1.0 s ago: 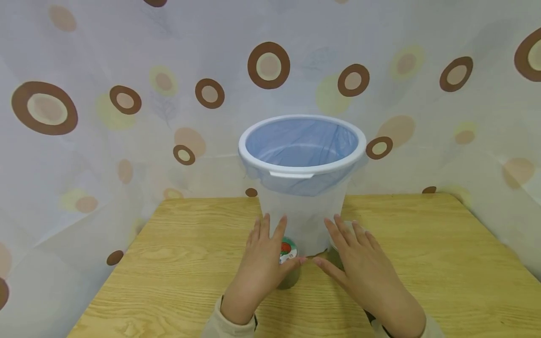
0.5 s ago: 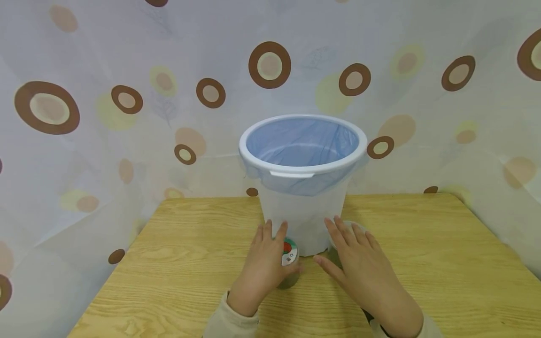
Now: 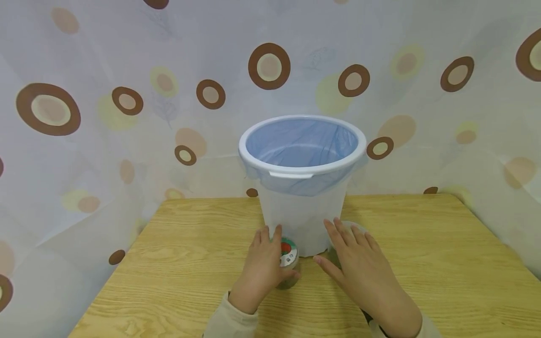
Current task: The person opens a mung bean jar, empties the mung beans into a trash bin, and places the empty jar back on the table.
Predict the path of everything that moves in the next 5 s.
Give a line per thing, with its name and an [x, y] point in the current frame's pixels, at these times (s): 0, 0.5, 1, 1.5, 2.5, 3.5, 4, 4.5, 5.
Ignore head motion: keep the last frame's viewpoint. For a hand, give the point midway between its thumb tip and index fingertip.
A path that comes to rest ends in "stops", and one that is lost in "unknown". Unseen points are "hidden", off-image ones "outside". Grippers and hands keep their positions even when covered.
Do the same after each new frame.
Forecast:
clear jar of mung beans: [287, 270] [287, 270] [285, 271] [285, 271] [285, 272] [290, 272] [297, 270] [303, 261] [307, 252]
jar lid with tomato label: [286, 251] [286, 251] [283, 251] [283, 251] [284, 252] [292, 254] [299, 250] [307, 240] [312, 230]
left hand: [295, 247] [286, 251] [285, 258] [286, 256] [285, 253] [294, 257] [301, 253] [308, 240] [311, 231]

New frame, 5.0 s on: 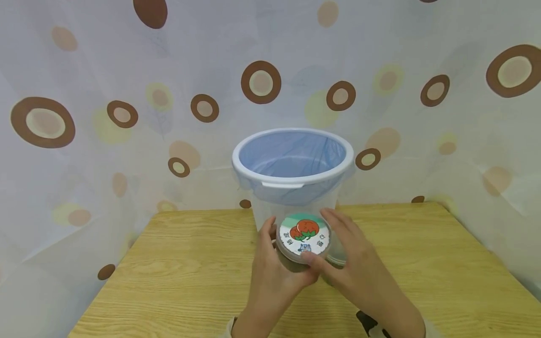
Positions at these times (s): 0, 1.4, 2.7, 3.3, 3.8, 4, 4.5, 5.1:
jar lid with tomato label: [303, 236] [312, 238] [313, 237] [305, 231] [297, 228] [302, 230] [311, 237] [316, 242]
left hand: [302, 237] [314, 245] [313, 246] [306, 241] [303, 238] [305, 240] [313, 245] [316, 249]
right hand: [317, 230] [309, 232] [315, 230] [321, 229] [328, 227] [321, 231] [312, 235] [312, 235]

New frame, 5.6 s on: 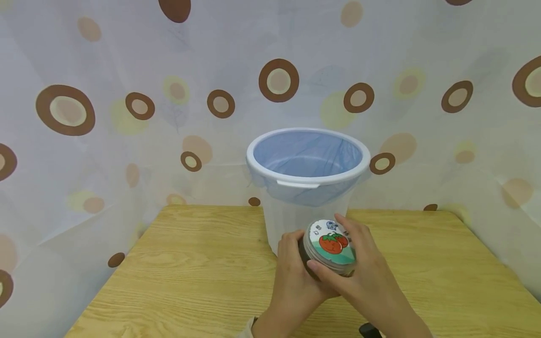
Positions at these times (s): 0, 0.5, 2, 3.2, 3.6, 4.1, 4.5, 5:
clear jar of mung beans: [321, 259] [322, 259] [327, 260] [328, 256] [330, 254] [326, 252] [321, 248] [316, 245]
jar lid with tomato label: [331, 244] [332, 244] [341, 241] [354, 235] [360, 230] [370, 225] [376, 224] [379, 225]
left hand: [331, 253] [331, 255] [335, 256] [337, 253] [337, 254] [332, 250] [328, 246] [324, 243]
right hand: [327, 236] [327, 235] [332, 234] [347, 225] [356, 219] [369, 214] [377, 209] [381, 208]

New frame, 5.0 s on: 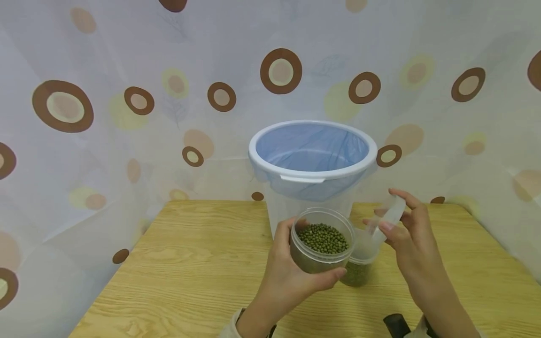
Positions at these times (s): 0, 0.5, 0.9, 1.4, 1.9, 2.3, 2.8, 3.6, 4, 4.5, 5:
clear jar of mung beans: [321, 243] [308, 235] [300, 231] [292, 227] [289, 225] [288, 224] [286, 224] [287, 224] [289, 225] [288, 226] [284, 225]
jar lid with tomato label: [387, 222] [382, 223] [366, 232] [346, 245] [331, 261] [320, 268] [313, 275] [311, 279] [311, 281] [310, 282] [307, 283]
left hand: [329, 241] [318, 234] [311, 231] [303, 227] [300, 225] [297, 223] stops
right hand: [389, 204] [384, 208] [371, 218] [349, 236] [332, 253] [322, 266] [319, 272] [316, 278] [315, 280] [312, 280] [309, 281]

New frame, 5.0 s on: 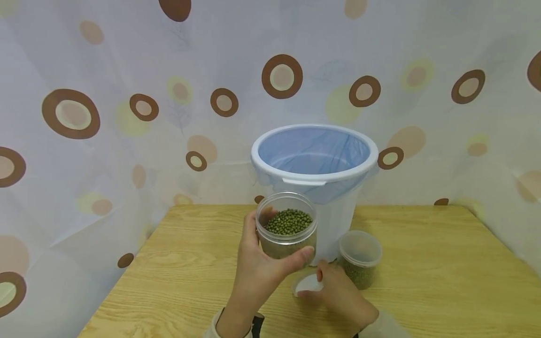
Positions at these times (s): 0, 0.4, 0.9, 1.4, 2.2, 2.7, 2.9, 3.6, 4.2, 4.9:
right hand: [313, 283] [306, 279] [310, 278] [311, 285] [311, 282] [313, 290] [318, 287] [357, 227] [395, 161] [376, 140]

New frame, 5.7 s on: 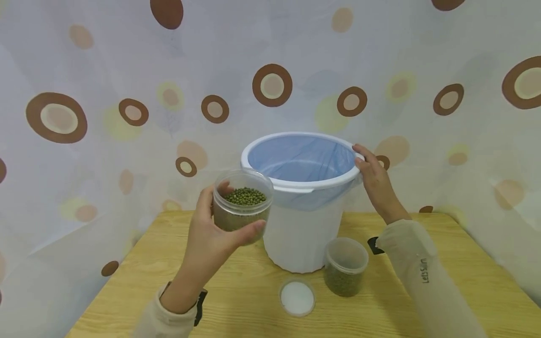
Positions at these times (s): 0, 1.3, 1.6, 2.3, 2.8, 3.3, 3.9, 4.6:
clear jar of mung beans: [242, 205] [242, 127] [246, 123] [267, 126] [271, 129] stops
left hand: [253, 203] [251, 131] [255, 127] [272, 128] [277, 132] stops

